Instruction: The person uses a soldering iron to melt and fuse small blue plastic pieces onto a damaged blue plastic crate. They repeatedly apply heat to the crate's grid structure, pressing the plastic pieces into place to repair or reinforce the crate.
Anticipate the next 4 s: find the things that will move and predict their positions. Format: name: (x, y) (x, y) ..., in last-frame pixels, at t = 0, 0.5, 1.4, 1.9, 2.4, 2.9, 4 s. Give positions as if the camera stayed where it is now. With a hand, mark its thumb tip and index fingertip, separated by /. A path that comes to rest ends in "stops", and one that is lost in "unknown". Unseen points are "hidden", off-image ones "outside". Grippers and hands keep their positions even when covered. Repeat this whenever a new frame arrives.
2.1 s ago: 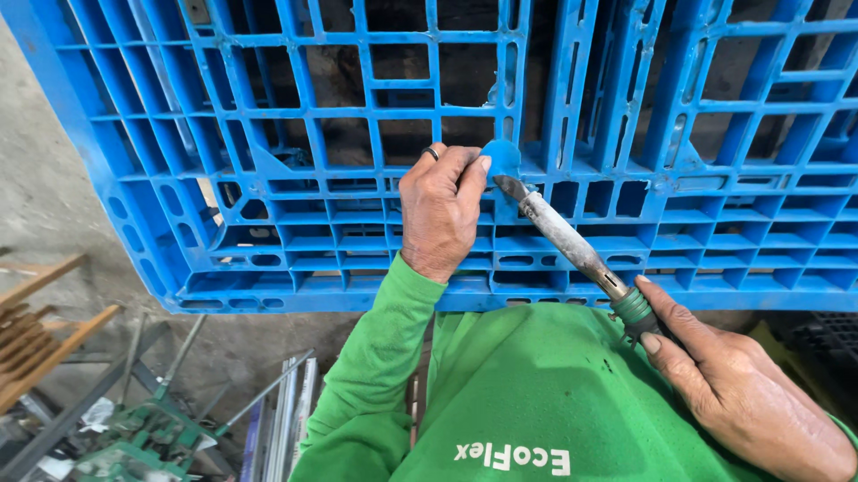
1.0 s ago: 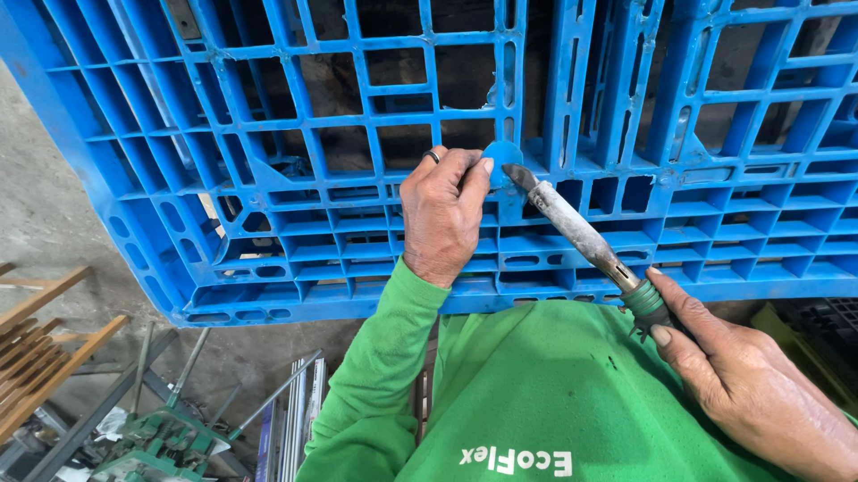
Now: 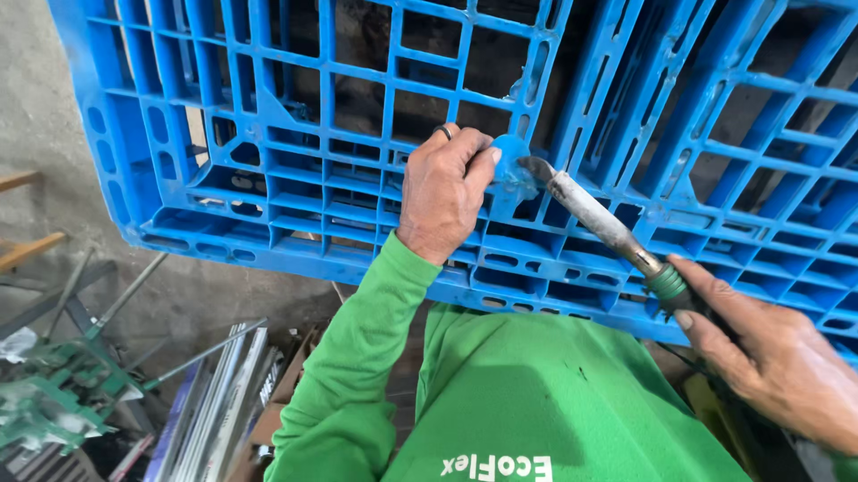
soldering iron with green handle: (637, 256) (707, 178) (713, 116) (728, 123) (744, 122) (736, 93) (734, 106)
small blue plastic piece: (509, 153) (503, 150) (494, 143) (490, 143) (492, 143) (482, 148) (491, 151)
left hand: (497, 153)/(490, 151) (490, 147)/(483, 145) (487, 145)/(476, 142) (483, 144)/(474, 141) (482, 145)/(474, 141) (480, 136)/(470, 132) (486, 151)/(477, 145)
right hand: (679, 326)/(680, 262) (765, 217)/(795, 211) (764, 139)/(794, 136) (772, 128)/(797, 128) (773, 120)/(783, 130) (754, 112)/(771, 114) (757, 105)/(759, 98)

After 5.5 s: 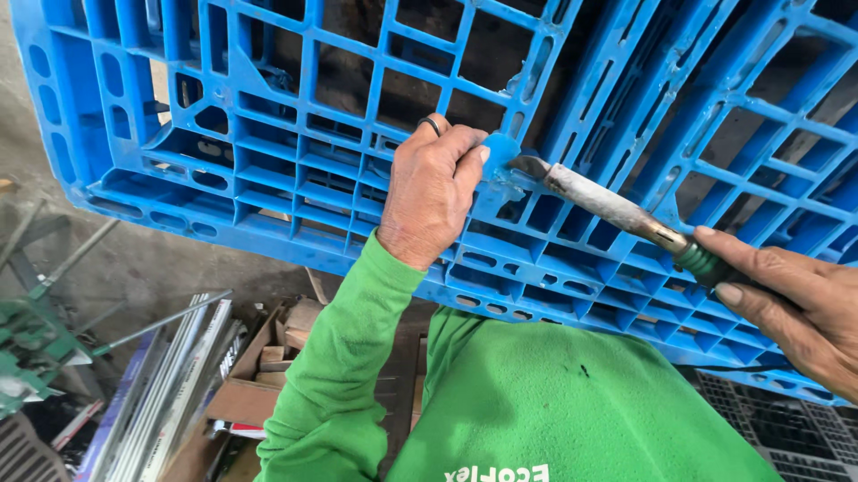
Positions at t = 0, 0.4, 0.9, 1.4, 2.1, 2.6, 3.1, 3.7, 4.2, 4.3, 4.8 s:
soldering iron with green handle: (660, 236) (650, 237) (631, 261) (605, 297) (581, 285) (582, 281) (584, 281) (588, 276) (589, 278) (589, 277) (601, 284)
right hand: (719, 287)/(698, 232) (710, 297)/(697, 247) (679, 333)/(684, 264) (600, 370)/(636, 319) (588, 343)/(611, 288) (583, 340)/(613, 282) (584, 340)/(614, 281) (590, 337)/(621, 278) (592, 338)/(623, 280) (593, 338)/(623, 278) (614, 345)/(635, 287)

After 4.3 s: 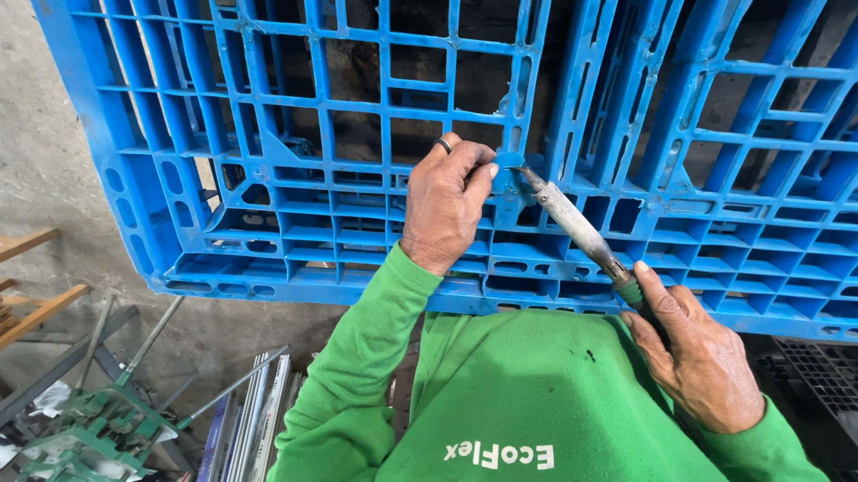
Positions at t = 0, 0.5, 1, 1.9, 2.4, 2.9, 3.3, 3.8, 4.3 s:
soldering iron with green handle: (609, 265) (623, 270) (663, 242) (750, 34) (759, 21) (760, 0) outside (757, 9) (743, 26)
small blue plastic piece: (507, 161) (507, 168) (498, 162) (528, 133) (547, 134) stops
left hand: (494, 166)/(492, 159) (494, 167)/(493, 158) (489, 162)/(486, 153) (518, 131)/(513, 113) (539, 124)/(541, 102) (544, 141)/(542, 119) (542, 142)/(540, 121) (542, 140)/(537, 127) (539, 140)/(536, 128)
right hand: (625, 325)/(642, 260) (649, 329)/(657, 267) (701, 294)/(700, 236) (837, 21)/outside outside outside outside outside (822, 15)/outside

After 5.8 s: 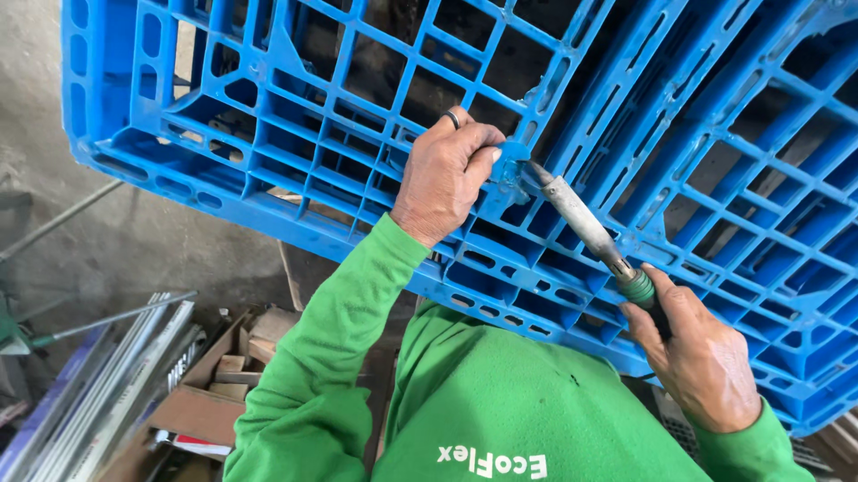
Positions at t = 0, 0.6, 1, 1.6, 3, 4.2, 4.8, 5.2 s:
soldering iron with green handle: (615, 261) (597, 300) (599, 295) (603, 292) (608, 289) (658, 235) (650, 249) (606, 306)
small blue plastic piece: (511, 155) (517, 166) (521, 172) (525, 175) (515, 171) (508, 170) (505, 158) (511, 72)
left hand: (499, 151)/(501, 142) (503, 169)/(502, 159) (509, 167)/(503, 162) (513, 165)/(513, 162) (513, 158)/(515, 150) (504, 157)/(507, 150) (497, 145)/(498, 147) (500, 64)/(492, 59)
right hand: (626, 311)/(646, 267) (600, 354)/(632, 309) (612, 343)/(632, 310) (634, 335)/(633, 306) (635, 343)/(644, 292) (697, 271)/(694, 228) (686, 286)/(686, 246) (605, 375)/(603, 337)

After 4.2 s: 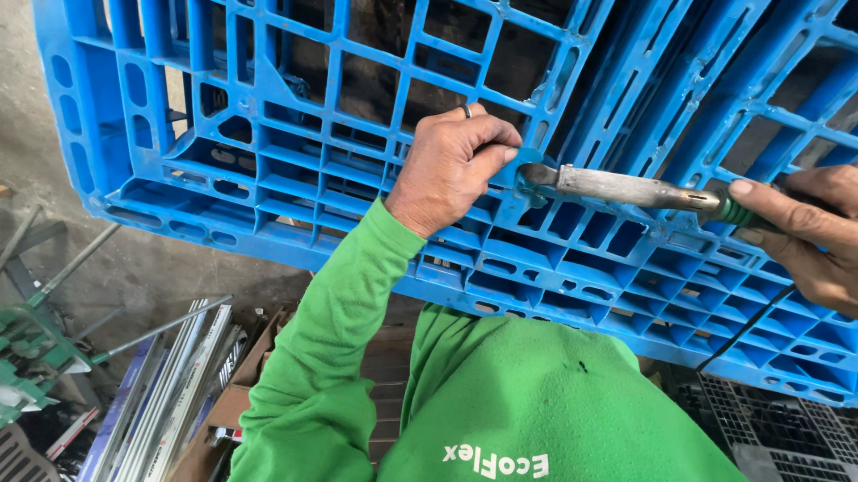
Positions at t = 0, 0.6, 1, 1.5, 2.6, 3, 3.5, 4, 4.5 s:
soldering iron with green handle: (690, 201) (683, 216) (643, 279) (601, 290) (592, 287) (588, 284) (592, 280) (616, 294) (587, 303)
small blue plastic piece: (520, 163) (516, 152) (509, 68) (559, 43) (551, 36) stops
left hand: (514, 150)/(516, 142) (505, 140)/(506, 141) (496, 61)/(487, 57) (563, 21)/(552, 17) (554, 19)/(547, 16) (551, 21)/(545, 14) (554, 18)/(544, 14) (553, 16)/(543, 12) (553, 22)/(546, 19)
right hand: (738, 232)/(730, 189) (727, 250)/(723, 208) (650, 351)/(643, 311) (624, 347)/(604, 309) (624, 342)/(601, 330) (616, 343)/(599, 314) (620, 341)/(602, 305) (641, 347)/(623, 327) (615, 357)/(595, 328)

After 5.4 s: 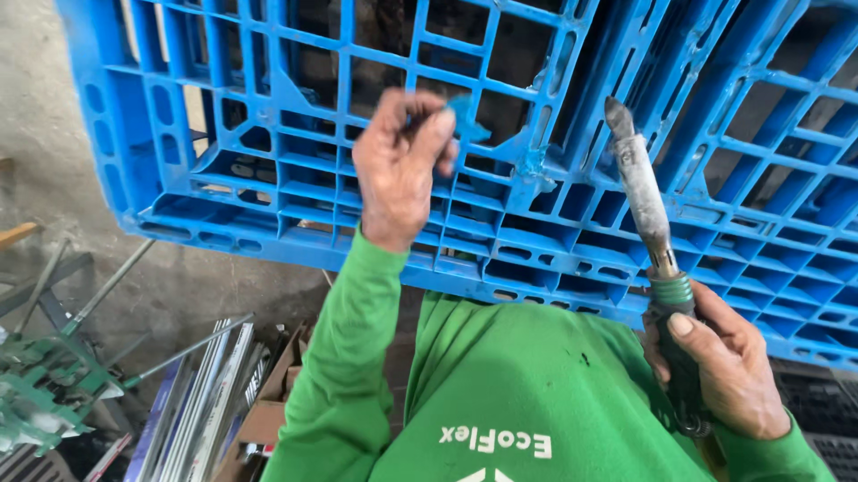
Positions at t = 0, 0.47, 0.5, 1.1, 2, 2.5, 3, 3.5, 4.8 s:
soldering iron with green handle: (662, 257) (688, 269) (695, 269) (718, 221) (712, 248) (679, 256) (691, 257) (733, 280) outside
small blue plastic piece: (465, 120) (536, 289) (539, 291) (521, 267) (508, 273) (512, 250) (596, 257) outside hidden
left hand: (447, 115)/(445, 111) (534, 269)/(537, 246) (536, 273)/(539, 250) (511, 273)/(506, 254) (500, 250)/(510, 233) (503, 247)/(501, 225) (577, 254)/(575, 241) outside outside
right hand: (677, 328)/(655, 289) (710, 343)/(712, 272) (718, 343)/(724, 267) (807, 270)/(764, 222) (760, 310)/(746, 254) (721, 305)/(712, 263) (683, 313)/(678, 277) (691, 320)/(695, 299) outside

